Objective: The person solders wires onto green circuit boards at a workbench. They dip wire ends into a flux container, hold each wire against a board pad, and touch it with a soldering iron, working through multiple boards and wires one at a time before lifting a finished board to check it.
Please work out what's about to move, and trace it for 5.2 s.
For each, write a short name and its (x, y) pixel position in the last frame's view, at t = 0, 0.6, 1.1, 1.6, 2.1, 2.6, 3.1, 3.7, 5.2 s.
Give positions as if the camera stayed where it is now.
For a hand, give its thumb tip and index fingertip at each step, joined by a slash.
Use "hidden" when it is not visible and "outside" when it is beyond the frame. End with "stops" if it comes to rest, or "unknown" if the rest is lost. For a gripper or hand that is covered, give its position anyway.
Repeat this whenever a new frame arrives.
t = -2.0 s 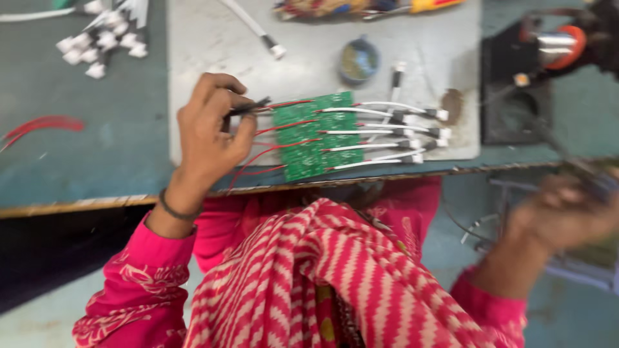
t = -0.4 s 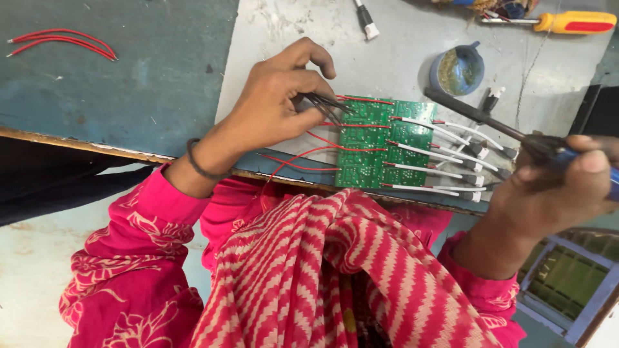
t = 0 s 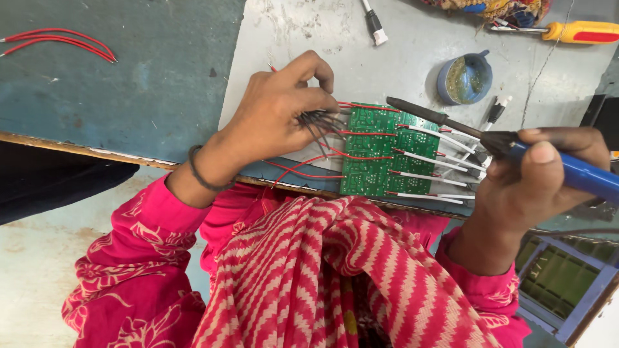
blue-handled soldering iron: (513, 148) (480, 146) (467, 149) (481, 155) (466, 159) (483, 159) (468, 158) (482, 169) (576, 230)
bunch of short black wires: (317, 120) (318, 123) (318, 123) (320, 120) (320, 120) (321, 120) (322, 120) (322, 120) (288, 123)
left hand: (334, 126)/(332, 111) (328, 123)/(330, 109) (321, 122)/(327, 108) (321, 122)/(328, 108) (320, 120)/(325, 107) (321, 119)/(325, 107) (322, 119)/(323, 106) (321, 119)/(324, 106) (305, 123)/(308, 111)
right hand: (553, 145)/(542, 140) (503, 135)/(510, 135) (482, 141)/(484, 139) (498, 149)/(503, 143) (472, 153)/(475, 146) (499, 157)/(507, 151) (474, 152)/(475, 144) (492, 166)/(498, 157) (595, 231)/(587, 227)

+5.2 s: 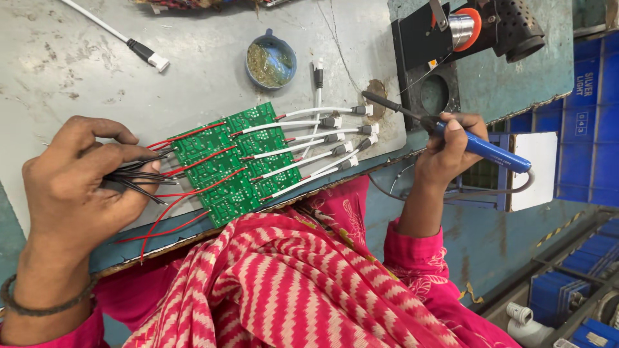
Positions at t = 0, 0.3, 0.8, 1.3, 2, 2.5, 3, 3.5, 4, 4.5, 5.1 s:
blue-handled soldering iron: (445, 130) (442, 126) (475, 127) (421, 127) (384, 136) (378, 140) (373, 143) (344, 142) (330, 148) (327, 159) (331, 161)
bunch of short black wires: (131, 174) (130, 173) (69, 156) (156, 185) (180, 214) (182, 216) (181, 192) (182, 176) (180, 181) stops
left hand: (152, 164)/(146, 152) (154, 160)/(147, 150) (92, 137)/(95, 131) (180, 170)/(170, 166) (188, 197)/(180, 185) (193, 195)/(185, 181) (200, 184)/(184, 176) (197, 174)/(186, 162) (200, 178)/(184, 167) stops
right hand: (456, 124)/(451, 122) (455, 119)/(447, 118) (502, 124)/(486, 122) (450, 129)/(442, 125) (403, 131)/(396, 126) (398, 132)/(390, 126) (394, 135)/(386, 128) (354, 133)/(349, 133) (335, 137)/(333, 136) (327, 151)/(327, 144) (335, 158)/(338, 144)

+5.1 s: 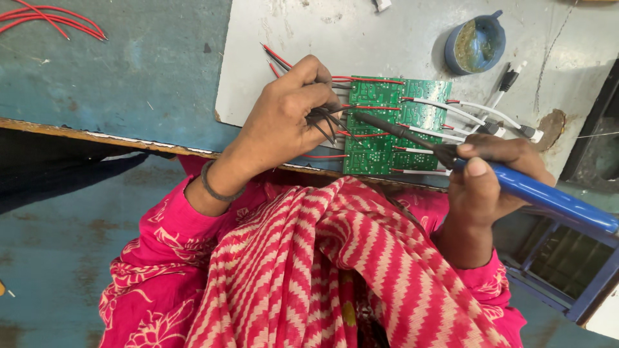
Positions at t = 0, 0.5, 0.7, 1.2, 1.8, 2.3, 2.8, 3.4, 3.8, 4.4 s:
blue-handled soldering iron: (469, 165) (462, 167) (480, 169) (531, 176) (593, 204) (591, 197) (593, 188) (595, 216) (588, 198) (497, 195)
bunch of short black wires: (322, 118) (323, 119) (324, 119) (318, 114) (296, 120) (295, 120) (291, 94) (226, 46) (293, 139) (320, 152)
left hand: (341, 119)/(332, 107) (341, 116)/(330, 108) (343, 118)/(330, 108) (335, 121)/(325, 107) (315, 122)/(313, 110) (314, 121)/(313, 108) (304, 93)/(301, 103) (251, 53)/(257, 69) (317, 143)/(308, 134) (338, 148)/(331, 141)
right hand: (481, 163)/(484, 153) (470, 164)/(471, 154) (491, 163)/(499, 154) (563, 176)/(562, 167) (616, 203)/(606, 198) (614, 195)/(601, 189) (614, 185)/(601, 180) outside/(613, 215) outside/(598, 204) (530, 195)/(511, 188)

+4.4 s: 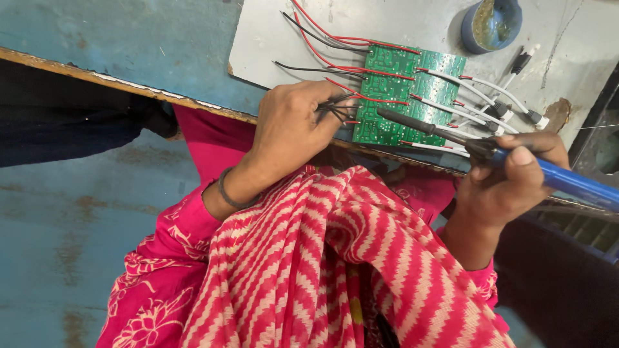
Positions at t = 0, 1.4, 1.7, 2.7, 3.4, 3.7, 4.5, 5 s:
blue-handled soldering iron: (498, 156) (467, 154) (481, 159) (468, 155) (478, 158) (492, 166) (610, 197) (588, 168)
bunch of short black wires: (332, 108) (334, 105) (334, 104) (334, 104) (333, 105) (330, 105) (286, 101) (284, 92)
left hand: (350, 104)/(343, 98) (349, 99)/(343, 94) (346, 100)/(342, 95) (350, 99)/(338, 95) (350, 98)/(339, 94) (349, 100)/(336, 95) (289, 115)/(294, 112) (274, 93)/(290, 104)
right hand: (529, 153)/(511, 150) (482, 149)/(475, 147) (496, 155)/(490, 148) (483, 154)/(477, 149) (495, 155)/(487, 150) (513, 167)/(509, 160) outside (612, 166)/(601, 164)

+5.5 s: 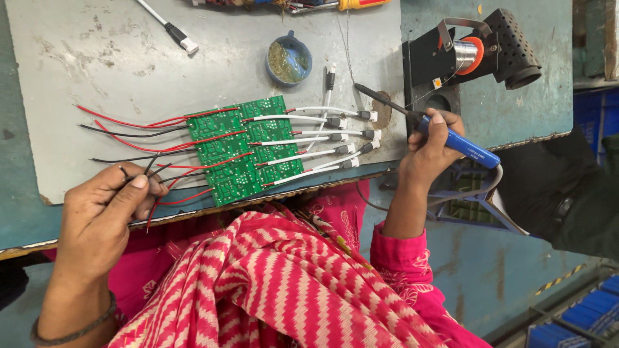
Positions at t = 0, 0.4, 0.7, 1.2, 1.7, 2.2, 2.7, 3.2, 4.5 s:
blue-handled soldering iron: (427, 124) (437, 122) (460, 125) (379, 164) (347, 181) (334, 187) (335, 191) (340, 191) (397, 172)
bunch of short black wires: (145, 177) (108, 173) (68, 188) (182, 204) (187, 197) (187, 197) (188, 197) (188, 195) (179, 199)
left hand: (142, 181)/(158, 189) (105, 176)/(124, 177) (92, 175)/(108, 176) (199, 203)/(192, 198) (201, 201)/(195, 190) (200, 201)/(193, 190) (201, 200)/(194, 192) (203, 199)/(194, 192) (197, 197)/(193, 195)
right hand: (439, 116)/(432, 118) (453, 116)/(444, 113) (484, 131)/(463, 132) (398, 155)/(388, 157) (360, 174)/(353, 173) (344, 181)/(338, 177) (341, 187)/(341, 178) (347, 187)/(344, 180) (418, 168)/(406, 159)

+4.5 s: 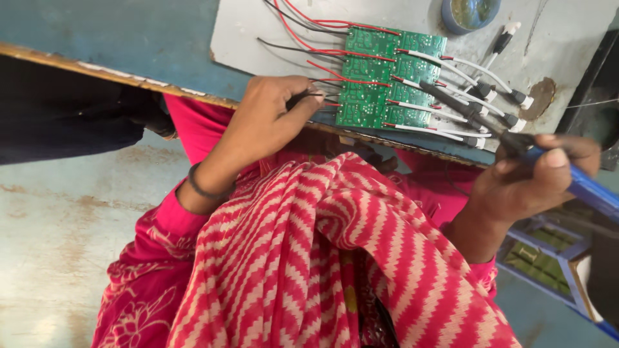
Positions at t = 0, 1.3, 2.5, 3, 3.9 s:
blue-handled soldering iron: (530, 155) (530, 94) (502, 81) (499, 97) (565, 169)
bunch of short black wires: (302, 98) (360, 41) (367, 39) (368, 37) (340, 41)
left hand: (319, 102)/(312, 100) (378, 39)/(375, 30) (378, 36)/(378, 29) (378, 39)/(376, 31) (349, 46)/(340, 43)
right hand: (566, 156)/(548, 146) (562, 87)/(549, 88) (516, 69)/(501, 77) (514, 83)/(504, 86) (586, 165)/(577, 162)

